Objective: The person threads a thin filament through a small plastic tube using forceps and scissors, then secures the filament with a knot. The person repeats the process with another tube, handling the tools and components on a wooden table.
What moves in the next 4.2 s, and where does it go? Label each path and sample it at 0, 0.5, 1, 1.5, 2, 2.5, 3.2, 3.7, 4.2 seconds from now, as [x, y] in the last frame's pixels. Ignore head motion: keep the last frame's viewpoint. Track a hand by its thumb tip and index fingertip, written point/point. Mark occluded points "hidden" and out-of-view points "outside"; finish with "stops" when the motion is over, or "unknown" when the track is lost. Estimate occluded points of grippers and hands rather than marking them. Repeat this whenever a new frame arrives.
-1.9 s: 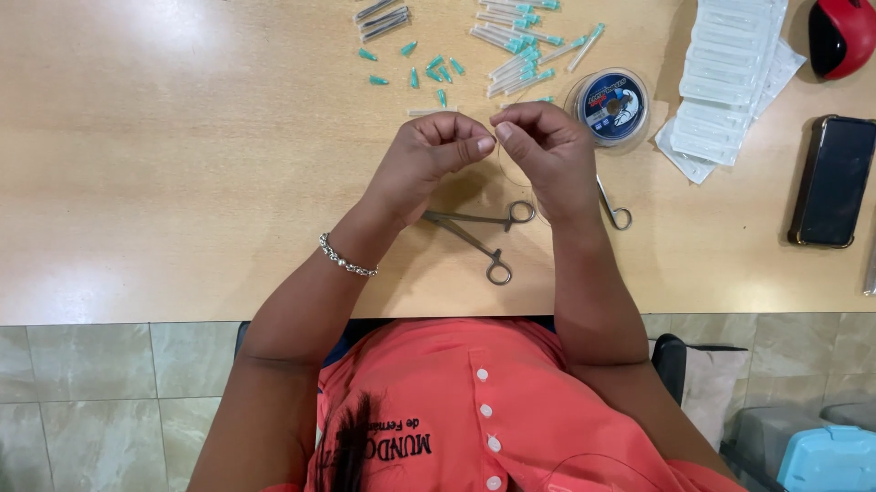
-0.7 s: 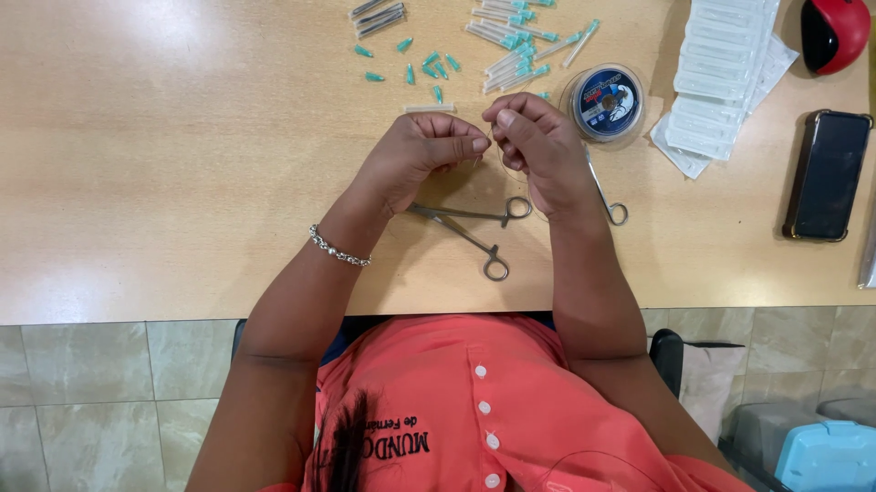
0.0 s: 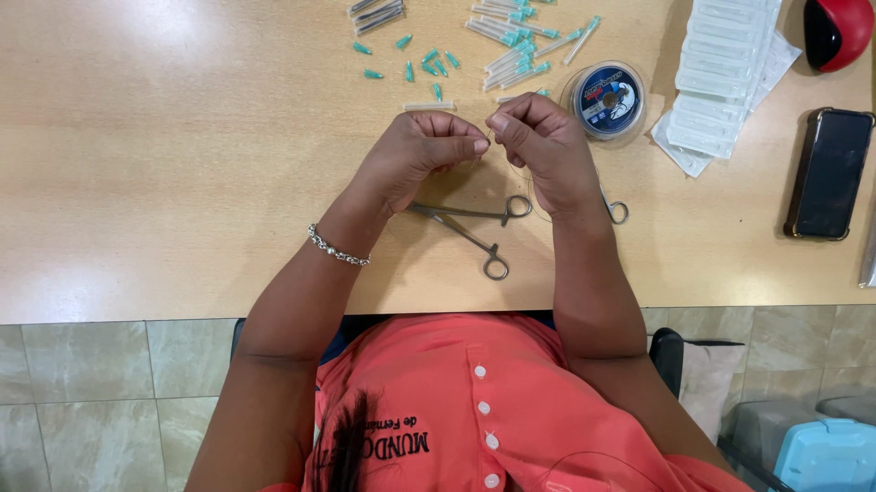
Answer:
steel forceps: [457, 225] [457, 225] [457, 225] [457, 225] [461, 226] [511, 215] [502, 175] stops
thin dark filament: [493, 139] [492, 142] [494, 139] [509, 132] [519, 167] [515, 158] [522, 158] stops
left hand: [486, 150]/[484, 141] [485, 150]/[483, 142] [486, 150]/[485, 141] [472, 126]/[470, 122] [469, 113]/[468, 111] [457, 100]/[458, 98] [498, 146]/[497, 140] stops
right hand: [496, 116]/[497, 120] [491, 120]/[493, 125] [496, 117]/[497, 118] [487, 208]/[495, 169] [508, 272]/[506, 221] [515, 277]/[539, 248] [551, 263]/[467, 252] [564, 265]/[477, 264] [555, 269]/[490, 267]

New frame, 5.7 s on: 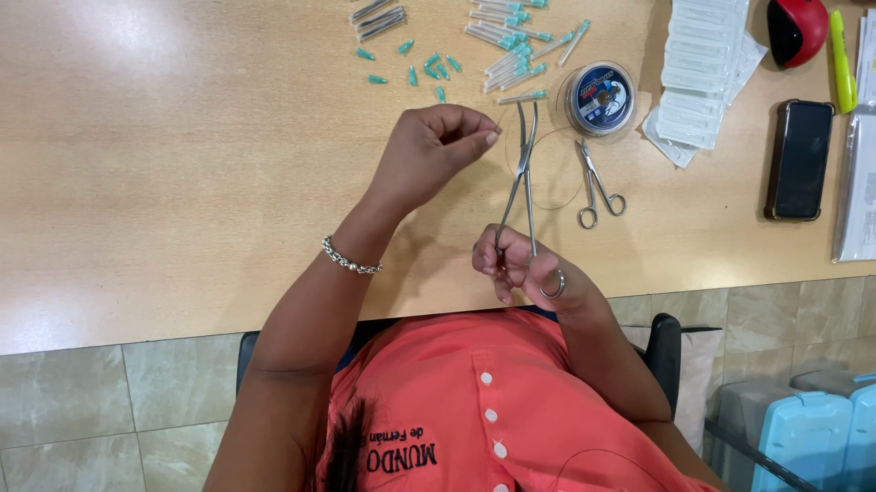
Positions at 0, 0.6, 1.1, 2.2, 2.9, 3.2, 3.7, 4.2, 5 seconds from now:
steel forceps: [523, 180] [523, 177] [518, 178] [513, 175] [514, 175] [514, 176] [515, 176] [534, 176] [464, 206]
thin dark filament: [547, 134] [546, 136] [539, 137] [530, 144] [530, 145] [530, 145] [531, 145] [523, 150] [503, 142]
left hand: [490, 140]/[496, 133] [502, 150]/[505, 142] [503, 155]/[509, 145] [492, 156]/[503, 143] [491, 158]/[503, 143] [494, 158]/[505, 144] [490, 160]/[504, 147] [487, 140]/[495, 128] [467, 119]/[475, 102]
right hand: [563, 264]/[483, 262] [587, 248]/[488, 262] [582, 247]/[496, 267] [554, 242]/[516, 266] [560, 237]/[517, 268] [560, 237]/[518, 270] [562, 241]/[520, 270] [523, 243]/[508, 256] [492, 237]/[505, 203]

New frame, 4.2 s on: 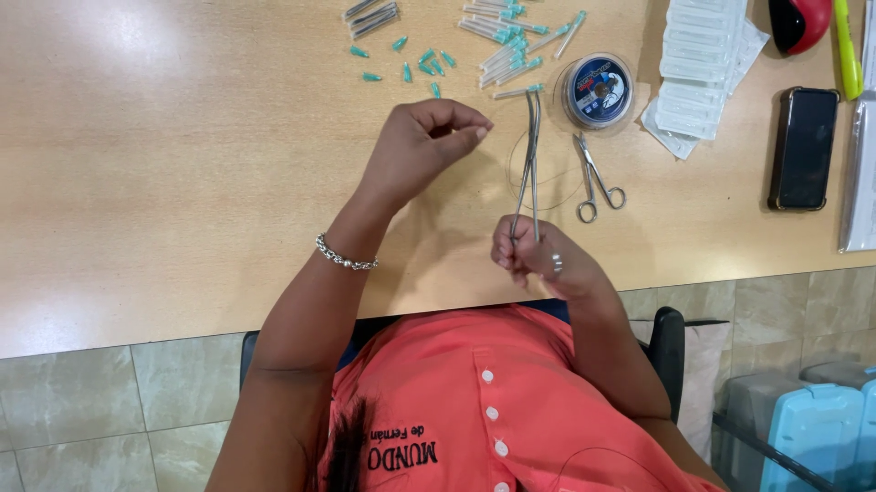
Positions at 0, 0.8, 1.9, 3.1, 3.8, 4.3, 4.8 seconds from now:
steel forceps: [530, 171] [461, 203] [471, 206] stops
thin dark filament: [517, 145] [498, 137] [484, 166] [473, 152] [468, 126] [495, 142] [468, 112]
left hand: [481, 136]/[489, 124] [460, 115]/[469, 98] [478, 142]/[482, 131] [453, 109]/[457, 77] [462, 124]/[469, 92] [487, 158]/[503, 137] [463, 124]/[467, 89]
right hand: [519, 239]/[505, 252] [490, 233]/[502, 199] [493, 105]/[493, 105] [477, 134]/[482, 137] [481, 140]/[481, 145] [507, 122]/[502, 126] [491, 130]/[490, 138]

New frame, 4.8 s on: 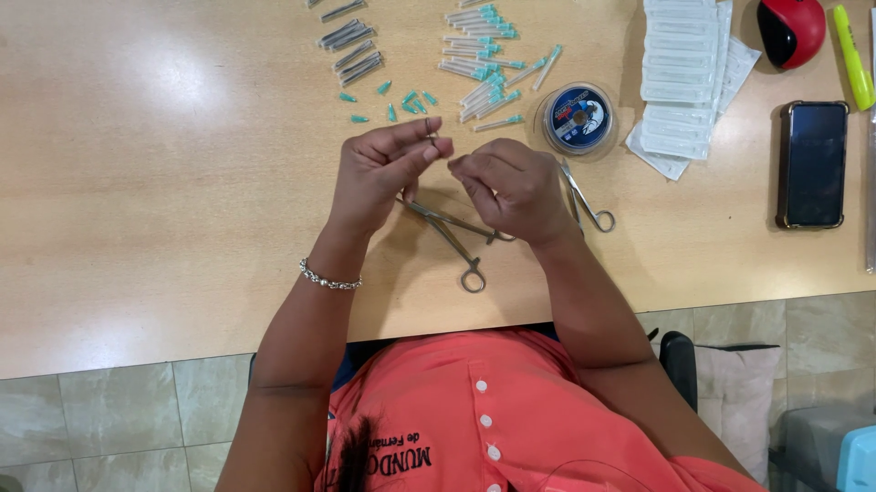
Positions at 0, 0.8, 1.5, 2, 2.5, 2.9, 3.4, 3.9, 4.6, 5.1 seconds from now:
thin dark filament: [438, 146] [436, 144] [474, 170] [450, 147] [463, 151] [463, 154] [457, 186] [459, 170] [463, 159] [451, 165]
left hand: [438, 157]/[440, 125] [437, 156]/[439, 122] [466, 197]/[479, 176] [450, 161]/[454, 154] [452, 161]/[464, 154] [452, 167]/[463, 153] [464, 203]/[464, 164] [462, 187]/[458, 153] [449, 155]/[450, 153] [451, 162]/[454, 160]
right hand: [456, 163]/[456, 170] [458, 162]/[458, 169] [484, 146]/[481, 150] [458, 166]/[461, 173] [470, 154]/[471, 160] [485, 144]/[484, 146] [461, 191]/[456, 139] [465, 160]/[465, 158] [453, 176]/[460, 136] [448, 166]/[443, 149]

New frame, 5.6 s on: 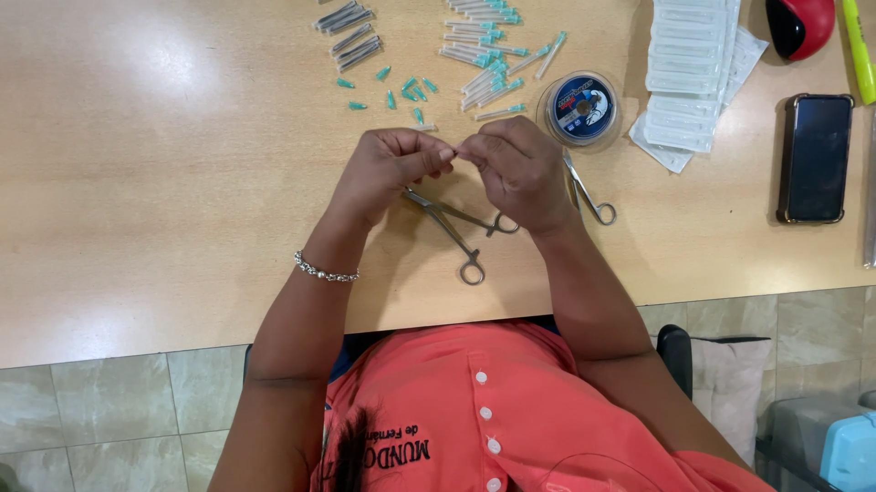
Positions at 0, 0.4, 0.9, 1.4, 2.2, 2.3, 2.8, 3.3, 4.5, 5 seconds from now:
thin dark filament: [456, 153] [487, 125] [474, 135] [470, 138] [471, 136] [470, 136] [467, 138] [461, 141] stops
small clear plastic tube: [424, 127] [417, 128] [440, 140] [444, 142] [446, 140] [445, 140] [448, 139] [445, 139] [439, 136] [437, 137]
left hand: [451, 155]/[449, 151] [417, 135]/[416, 121] [439, 146]/[450, 133] [444, 151]/[455, 136] [446, 151]/[456, 137] [445, 150]/[455, 136] [446, 148]/[452, 137] [456, 146]/[461, 140] [443, 145]/[453, 117] [442, 149]/[455, 114]
right hand: [460, 143]/[460, 145] [496, 115]/[494, 120] [479, 127]/[479, 128] [475, 129]/[476, 131] [480, 128]/[479, 129] [479, 129]/[479, 129] [475, 131]/[475, 134] [470, 135]/[469, 141] [470, 133]/[470, 138] [462, 142]/[465, 138]

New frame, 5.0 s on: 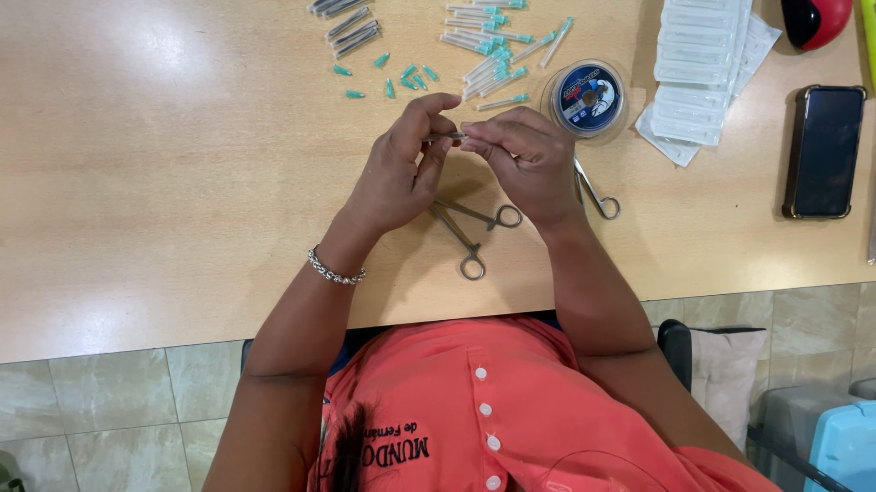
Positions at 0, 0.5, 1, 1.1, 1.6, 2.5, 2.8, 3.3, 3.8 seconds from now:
left hand: [442, 142]/[456, 104] [443, 138]/[455, 102] [442, 138]/[451, 101] [442, 138]/[451, 101] [446, 139]/[456, 105] [443, 132]/[459, 121] [460, 144]/[470, 134] [454, 154]/[458, 154] [451, 156]/[456, 156]
right hand: [463, 134]/[466, 130] [461, 146]/[469, 117] [474, 129]/[478, 124] [473, 129]/[477, 124] [466, 134]/[469, 125] [477, 138]/[483, 109] [469, 135]/[473, 120] [461, 148]/[466, 137] [458, 149]/[463, 142]

